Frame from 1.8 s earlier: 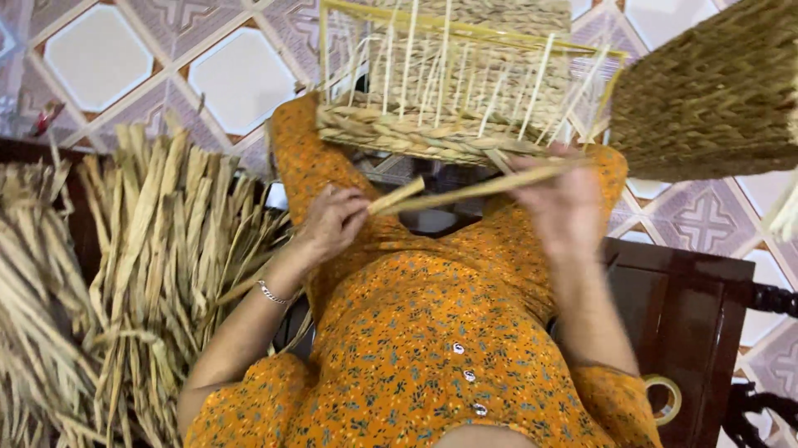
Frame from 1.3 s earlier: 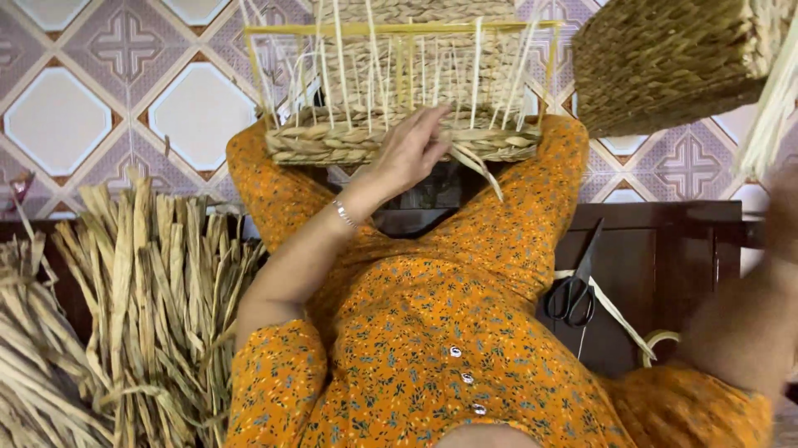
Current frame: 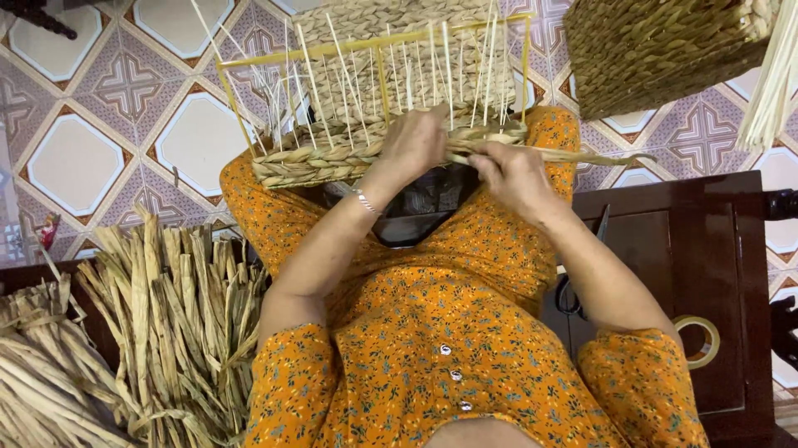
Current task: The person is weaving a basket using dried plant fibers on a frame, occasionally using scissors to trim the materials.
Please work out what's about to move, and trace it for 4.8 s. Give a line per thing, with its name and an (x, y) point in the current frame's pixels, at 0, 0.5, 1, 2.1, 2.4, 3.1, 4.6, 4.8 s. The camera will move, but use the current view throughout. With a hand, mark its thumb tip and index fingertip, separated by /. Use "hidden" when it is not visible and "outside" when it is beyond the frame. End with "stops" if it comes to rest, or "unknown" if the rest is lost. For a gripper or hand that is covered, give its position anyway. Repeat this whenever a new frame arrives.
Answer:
tan-brown dried fiber strand: (555, 156) (553, 158) (518, 184) (590, 148) (609, 135) (587, 163) (508, 148) (500, 143)
left hand: (435, 132)/(440, 124) (466, 171)/(458, 148) (455, 152)/(448, 141) (454, 151)/(466, 134) (482, 171)/(472, 154) (458, 133)/(456, 132) (479, 144)/(474, 141) (470, 144)/(467, 144)
right hand: (471, 165)/(472, 153) (467, 144)/(475, 125) (475, 140)/(486, 140) (511, 157)/(523, 149) (504, 124)/(525, 125) (485, 139)/(502, 125) (495, 142)/(500, 139) (500, 138)/(504, 133)

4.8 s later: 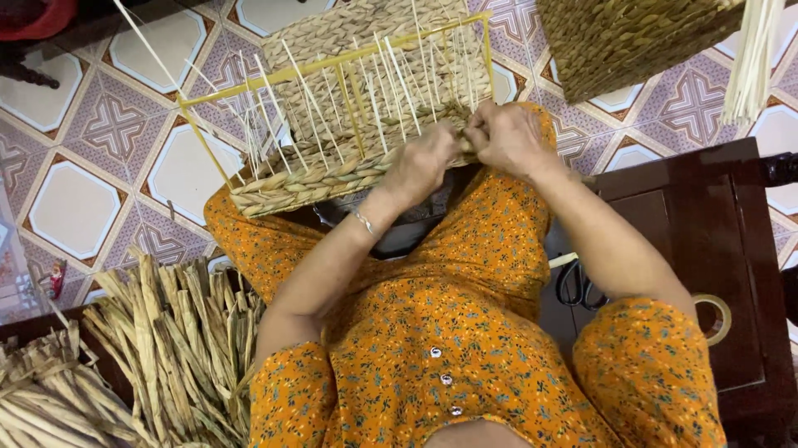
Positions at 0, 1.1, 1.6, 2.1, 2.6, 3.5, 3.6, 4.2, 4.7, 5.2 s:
partly woven basket with yellow frame: (349, 124) (356, 115) (346, 128) (341, 123) (343, 125) (335, 130) stops
tan-brown dried fiber strand: (474, 139) (514, 160) (514, 160) (507, 154) (531, 121) (492, 134) (493, 135) (499, 115) (511, 118) (566, 133)
pale yellow dried fiber strand: hidden (371, 210) (545, 175) (546, 211) (564, 159) (579, 224) (537, 140) (572, 151) (566, 157) (613, 168)
left hand: (447, 143)/(444, 143) (366, 239)/(360, 234) (426, 176)/(421, 161) (446, 145)/(441, 142) (445, 151)/(436, 155) (452, 137)/(458, 131) (451, 142)/(466, 129) (473, 136)/(466, 121) (466, 131)/(471, 114) (458, 134)/(453, 136)
right hand: (477, 133)/(480, 128) (443, 192)/(439, 178) (642, 113)/(618, 95) (506, 117)/(515, 116) (455, 133)/(467, 132) (509, 159)/(515, 145) (510, 139)/(517, 133) (496, 105)/(514, 96) (499, 105)/(508, 118) (471, 132)/(492, 126)

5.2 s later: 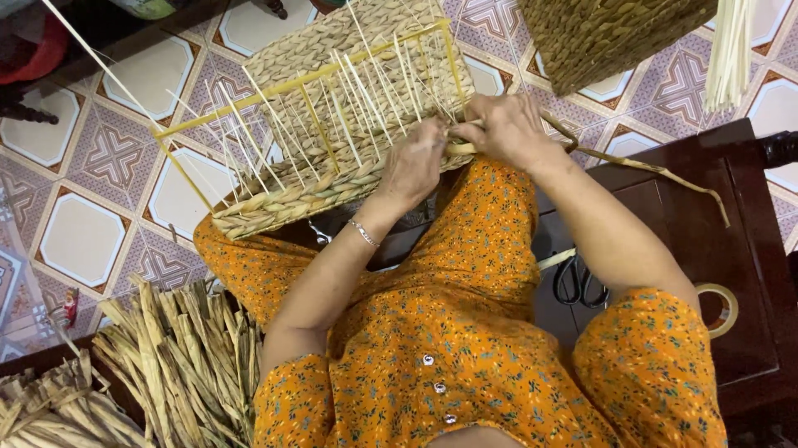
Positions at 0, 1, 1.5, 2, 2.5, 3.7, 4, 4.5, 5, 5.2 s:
partly woven basket with yellow frame: (320, 141) (331, 143) (325, 139) (321, 150) (320, 146) (371, 65) (359, 123) (359, 126) (347, 133) (347, 128)
tan-brown dried fiber strand: (549, 124) (581, 133) (598, 147) (509, 143) (516, 142) (370, 276) (356, 307) (361, 303) (327, 182) (332, 183)
pale yellow dried fiber strand: (598, 156) (556, 164) (462, 52) (426, 38) (494, 47) (552, 99) (511, 156) (399, 177) (339, 201) (336, 200)
left hand: (441, 135)/(436, 137) (456, 136)/(469, 120) (450, 120)/(443, 102) (472, 128)/(458, 131) (472, 126)/(459, 139) (281, 140)/(288, 142) (278, 195)/(277, 184) (292, 193)/(294, 196) (291, 201)/(302, 213) (298, 200)/(294, 209)
right hand: (455, 132)/(475, 124) (552, 176)/(560, 154) (495, 97)/(495, 90) (459, 88)/(450, 75) (508, 88)/(515, 63) (567, 65)/(524, 90) (522, 132)/(491, 151) (341, 262)/(323, 244) (330, 178)/(324, 174) (348, 182)/(356, 174)

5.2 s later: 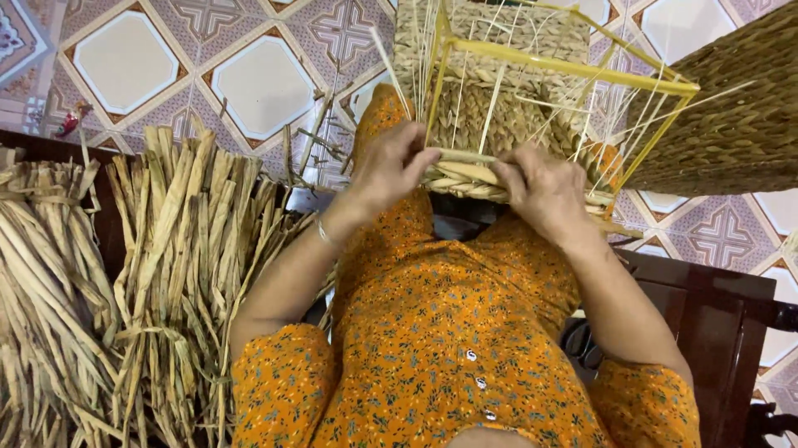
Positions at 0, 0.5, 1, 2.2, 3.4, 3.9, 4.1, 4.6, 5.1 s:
tan-brown dried fiber strand: (486, 158) (542, 148) (658, 170) (539, 195) (541, 264) (532, 258) (502, 205) (690, 219) (652, 209)
pale yellow dried fiber strand: (474, 174) (512, 189) (517, 233) (513, 193) (531, 172) (506, 191) (517, 189) (531, 220) (536, 243)
left hand: (440, 154)/(425, 159) (450, 157)/(457, 124) (452, 165)/(461, 147) (462, 153)/(472, 148) (467, 171)/(474, 157) (477, 158)/(471, 149) (485, 153)/(488, 109) (491, 202)/(504, 182) (498, 178)/(495, 170)
right hand: (497, 166)/(508, 162) (534, 154)/(543, 148) (540, 156)/(552, 169) (525, 213)/(543, 204) (547, 178)/(556, 178) (512, 197)/(526, 186) (504, 226)/(530, 206) (557, 179)/(572, 174) (528, 189)/(552, 173)

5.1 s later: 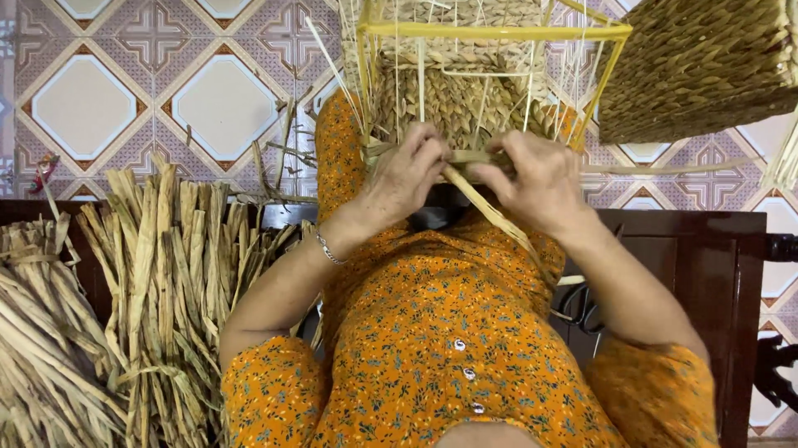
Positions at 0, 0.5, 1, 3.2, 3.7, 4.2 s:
partly woven basket with yellow frame: (474, 93) (466, 91) (453, 96) (464, 78) stops
tan-brown dried fiber strand: (598, 168) (611, 180) (515, 157) (530, 144) stops
left hand: (446, 163)/(442, 156) (425, 139)/(422, 120) (240, 246)/(228, 250) (307, 186)/(309, 177) (393, 217)/(406, 214) (344, 151)/(359, 133)
right hand: (475, 170)/(496, 149) (505, 157)/(526, 156) (535, 170)/(548, 171) unknown

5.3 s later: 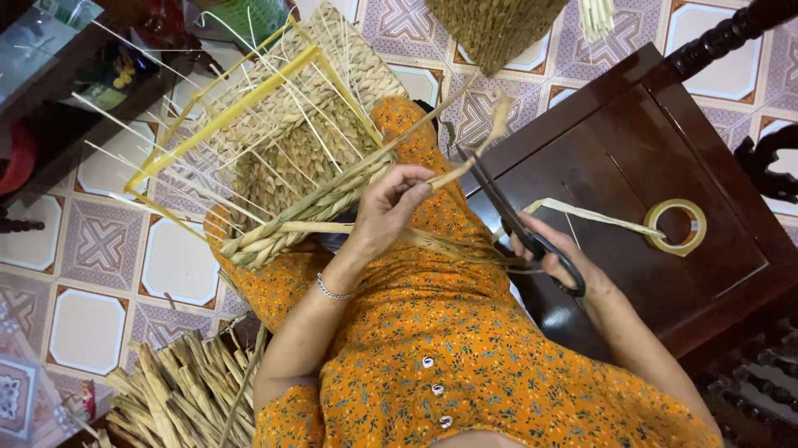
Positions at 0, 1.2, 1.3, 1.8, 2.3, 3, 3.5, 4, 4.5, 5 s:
partly woven basket with yellow frame: (274, 156) (274, 156) (274, 156) (274, 156) (274, 156) (274, 156) (274, 153) (279, 153) (286, 156) (293, 149)
black scissors: (517, 227) (499, 182) (489, 173) (514, 184) (531, 201) (493, 225) stops
tan-brown dried fiber strand: (393, 146) (393, 146) (393, 146) (393, 146) (393, 146) (393, 146) (393, 146) (418, 131) (422, 126) (441, 105)
pale yellow dried fiber strand: (337, 228) (337, 228) (337, 228) (337, 228) (337, 228) (337, 228) (337, 228) (323, 232) (304, 231) (334, 216)
greenish dried fiber strand: (436, 243) (400, 229) (402, 231) (385, 226) (388, 203) (401, 182) (406, 175) (412, 167) (378, 158) (379, 154)
left hand: (425, 188)/(430, 174) (280, 240)/(277, 229) (278, 241)/(276, 230) (259, 243)/(261, 234) (238, 255)/(243, 252) (233, 263)/(239, 261) (256, 228)/(251, 218) (292, 230)/(284, 233) (289, 235)/(285, 235) (295, 199)/(285, 185)
right hand: (548, 264)/(515, 214) (521, 192)/(483, 177) (504, 177)/(473, 166) (509, 200)/(524, 175) (525, 203)/(529, 190) (535, 145)/(523, 129) unknown

